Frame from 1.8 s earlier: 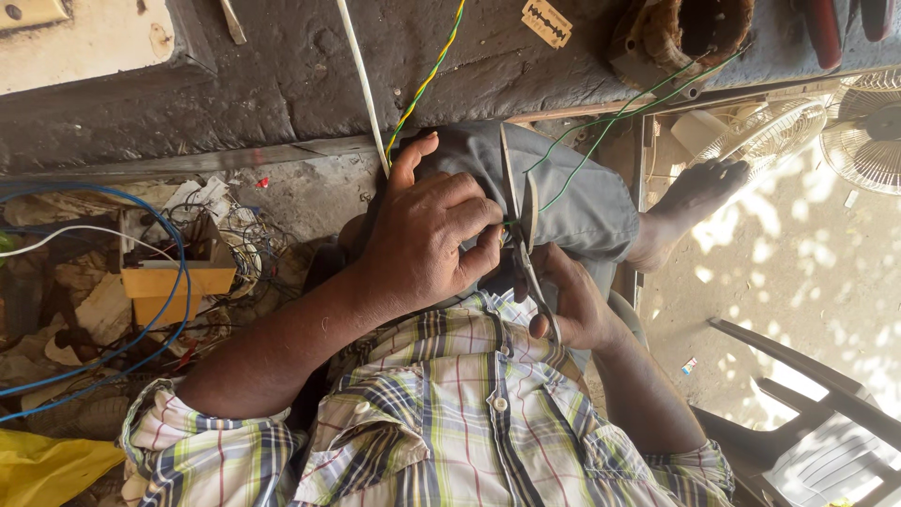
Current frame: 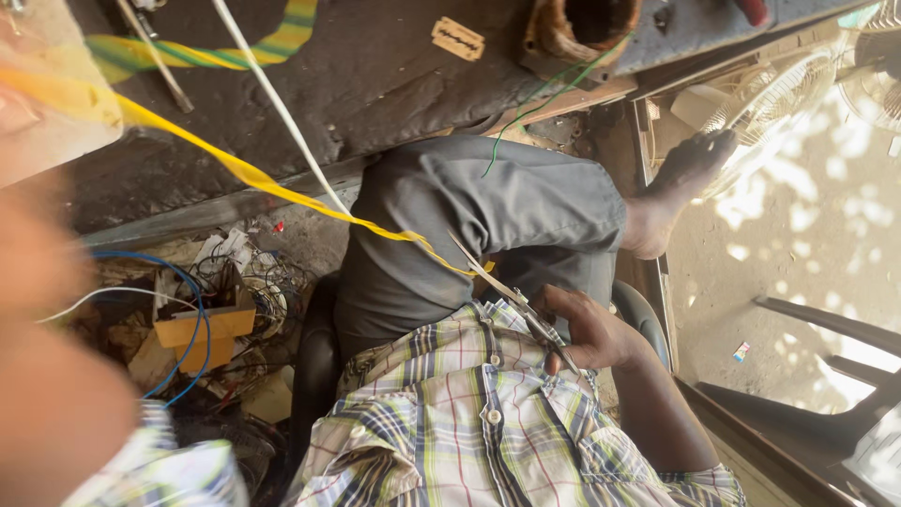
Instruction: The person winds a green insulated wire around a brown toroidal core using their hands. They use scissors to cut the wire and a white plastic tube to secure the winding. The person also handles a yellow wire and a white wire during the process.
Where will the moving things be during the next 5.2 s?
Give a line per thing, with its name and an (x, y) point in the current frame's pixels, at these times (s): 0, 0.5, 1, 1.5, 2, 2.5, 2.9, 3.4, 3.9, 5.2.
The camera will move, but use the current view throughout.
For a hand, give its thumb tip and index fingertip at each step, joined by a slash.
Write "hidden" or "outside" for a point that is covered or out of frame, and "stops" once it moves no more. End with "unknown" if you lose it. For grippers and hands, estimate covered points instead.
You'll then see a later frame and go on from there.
large metal scissors: (518, 303) (620, 250) (673, 226) (517, 286) (416, 257) (389, 235) (380, 235) (334, 218) (333, 210) (341, 56)
long white sleeve tubing: (275, 99) (275, 99) (275, 99) (275, 99) (275, 99) (320, 25) (304, 21) (262, 2) (263, 2) (267, 23)
yellow and green twisted wire: (211, 148) (269, 159) (307, 166) (296, 207) outside stops
right hand: (552, 378)/(540, 325) (618, 330)/(605, 282) (657, 302)/(649, 270) (556, 362)/(545, 318) (459, 311)/(469, 259) (429, 318)/(435, 280) (403, 323)/(417, 289) (400, 308)/(395, 264) (389, 296)/(396, 259) (403, 163)/(396, 131)

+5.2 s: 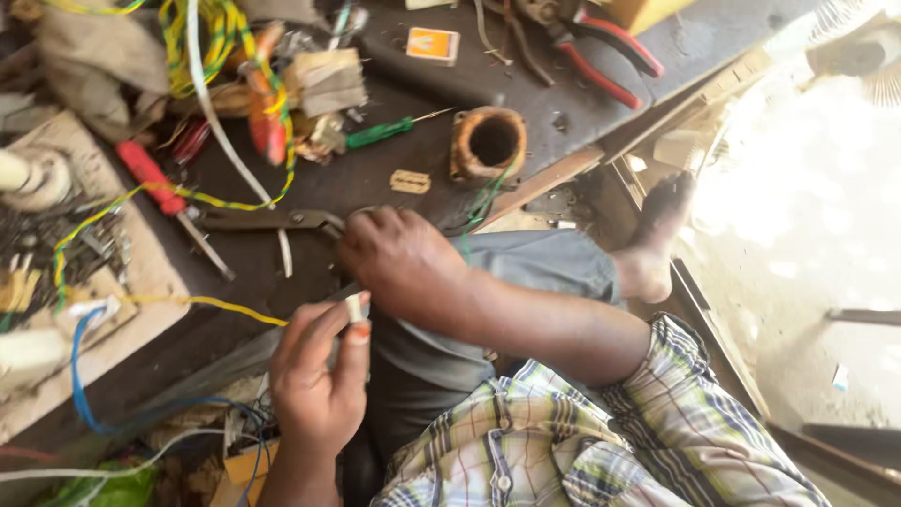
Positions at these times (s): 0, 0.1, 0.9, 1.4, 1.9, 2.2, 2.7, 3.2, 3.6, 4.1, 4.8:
large metal scissors: (301, 220) (347, 232) stops
short white sleeve piece: (355, 307) (363, 313) (511, 349) (512, 337) (514, 326) (509, 319) (522, 328) (517, 336) (516, 356) stops
green insulated wire: (476, 214) (476, 214) (476, 214) (476, 214) (476, 214) (476, 214) (476, 214) (491, 243) (502, 259) (507, 266) (517, 260)
left hand: (362, 321)/(356, 302) (367, 324)/(365, 309) (507, 361)/(500, 350) (508, 351)/(499, 337) (505, 340)/(499, 320) (503, 333)/(496, 314) (473, 272)/(454, 255) (477, 286)/(466, 285) (513, 319)/(501, 319) (526, 316)/(516, 319) (537, 325)/(526, 317)
right hand: (370, 274)/(358, 253) (386, 293)/(368, 265) (515, 361)/(508, 341) (514, 348)/(511, 331) (516, 324)/(517, 321) (514, 323)/(513, 318) (535, 317)/(536, 314) (529, 328)/(531, 324) (527, 346)/(530, 342) (516, 362)/(526, 350) (523, 345)/(529, 338)

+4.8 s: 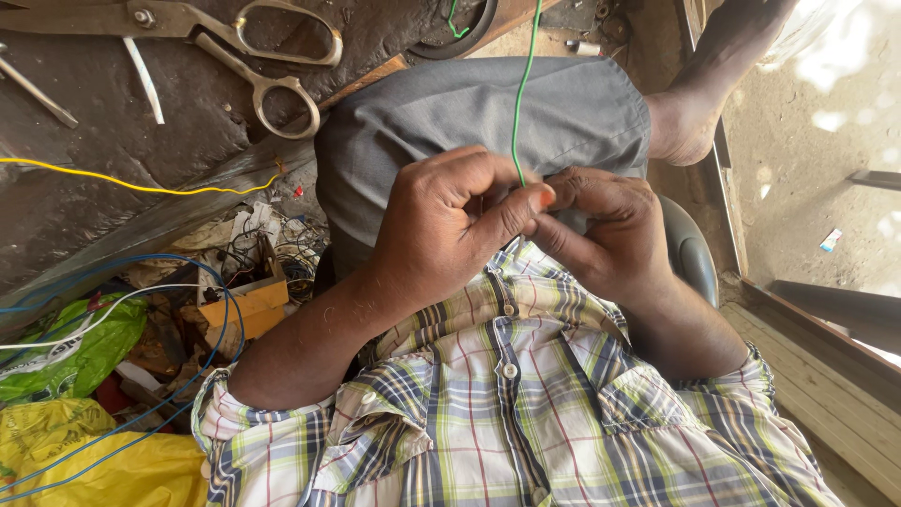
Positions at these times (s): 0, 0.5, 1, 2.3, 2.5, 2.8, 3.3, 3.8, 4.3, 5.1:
short white sleeve piece: (521, 239) (515, 230) (510, 226) (531, 203) (540, 202) (537, 195) (552, 80) outside outside (552, 7)
green insulated wire: (522, 92) (528, 81) (535, 74) (568, 63) (566, 71) (559, 64) (537, 201) (543, 162) (545, 148) (494, 138)
left hand: (544, 200)/(529, 187) (524, 168)/(522, 159) (520, 143)/(518, 152) (520, 258)/(508, 250) (527, 268)/(513, 256) (525, 285)/(515, 271) (533, 291)/(512, 285) (531, 295)/(520, 285) (530, 298)/(520, 285) (406, 241)/(390, 242)
right hand: (523, 224)/(533, 213) (513, 213)/(531, 209) (511, 204)/(520, 199) (538, 214)/(560, 194) (519, 246)/(510, 231) (522, 246)/(508, 224) (525, 110)/(548, 101) (566, 17)/(541, 2) outside outside

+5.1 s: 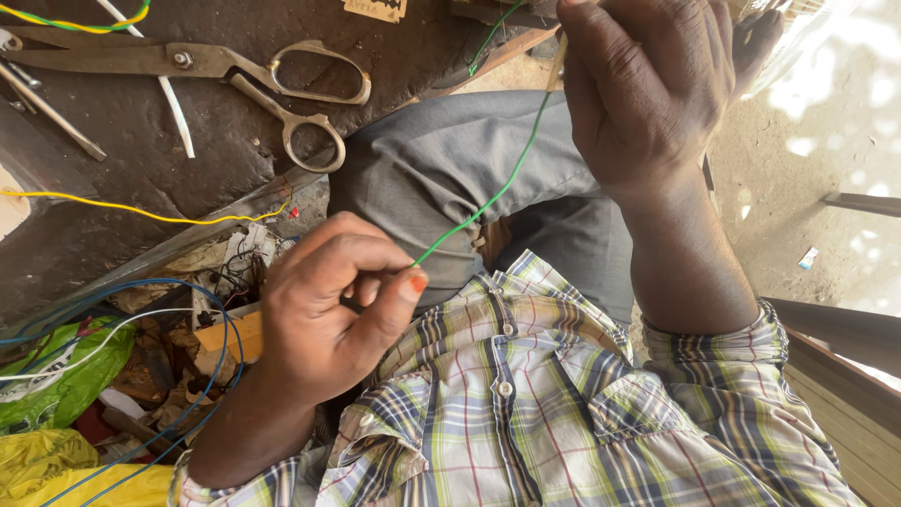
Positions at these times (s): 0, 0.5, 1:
short white sleeve piece: (559, 59) (547, 46) (537, 33)
green insulated wire: (507, 183) (437, 165) (367, 90)
left hand: (418, 274)/(402, 274) (324, 214)/(302, 221) (212, 81)/(210, 98)

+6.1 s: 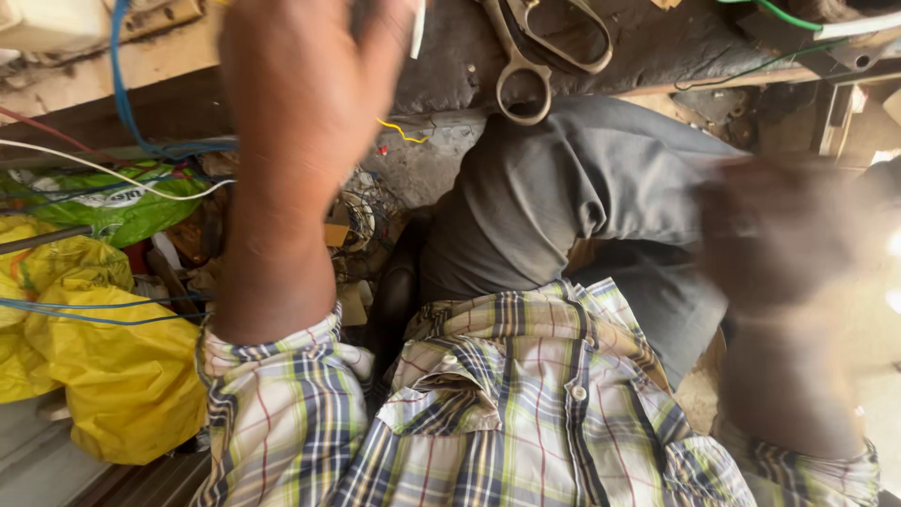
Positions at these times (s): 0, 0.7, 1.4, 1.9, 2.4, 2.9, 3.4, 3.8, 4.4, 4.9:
large metal scissors: (514, 35) (478, 9) (539, 174) (463, 100) (460, 110) (468, 108) (460, 110) (448, 94) outside outside
long white sleeve tubing: (418, 28) outside outside outside outside outside outside hidden hidden hidden
short white sleeve piece: hidden hidden hidden hidden hidden hidden hidden (302, 67) (531, 195) (726, 271)
left hand: (393, 10)/(355, 3) (381, 26)/(373, 24) (338, 75)/(333, 47) (361, 88)/(347, 62) (388, 64)/(380, 41) (387, 62)/(382, 48) (387, 57)/(370, 41) (323, 62)/(324, 67) (516, 203)/(543, 188) (684, 156)/(720, 129)
right hand: (675, 200)/(690, 182) (518, 118)/(538, 96) (582, 283)/(560, 232) (496, 184)/(507, 164) (488, 203)/(496, 179) (490, 191)/(496, 168) (471, 211)/(497, 178) (478, 187)/(495, 174) (559, 240)/(570, 160) (777, 255)/(763, 246)

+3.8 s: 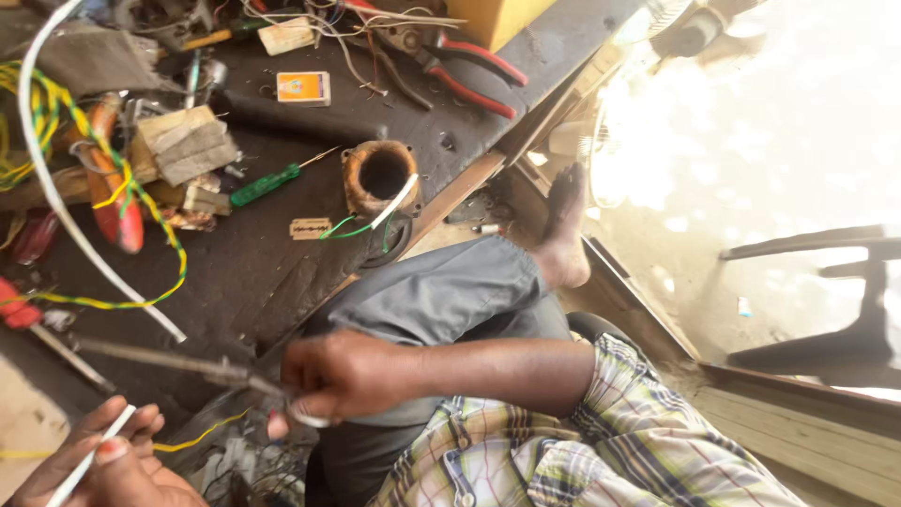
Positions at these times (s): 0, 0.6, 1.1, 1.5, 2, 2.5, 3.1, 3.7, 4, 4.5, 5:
large metal scissors: (232, 373) (91, 303) stops
short white sleeve piece: (93, 455) (314, 400) (469, 334) (457, 306) (429, 268) (425, 267) (414, 235) (448, 300) (450, 316) (458, 324) (469, 329)
brown wound toroidal core: (381, 177) (381, 177) (381, 177) (381, 177) (368, 178) (365, 178) (352, 180) (358, 189) stops
green insulated wire: (353, 253) (353, 253) (353, 253) (353, 253) (353, 253) (353, 253) (353, 253) (353, 253) (370, 248) (390, 277) (408, 271)
left hand: (110, 438)/(115, 438) (308, 413)/(319, 389) (348, 327)/(353, 302) (269, 175)/(283, 134) (319, 167)/(333, 131) (319, 179)/(329, 138) (302, 192)/(297, 151) (398, 293)/(373, 262) (391, 263)/(372, 247) (429, 313)/(425, 317) (441, 315)/(434, 320)
right hand: (292, 416)/(302, 394) (338, 419)/(300, 374) (479, 306)/(472, 305) (461, 299)/(455, 296) (434, 270)/(423, 231) (420, 255)/(416, 206) (415, 237)/(408, 196) (454, 299)/(451, 297) (454, 314)/(450, 313) (457, 326)/(459, 320) (463, 337)/(470, 325)

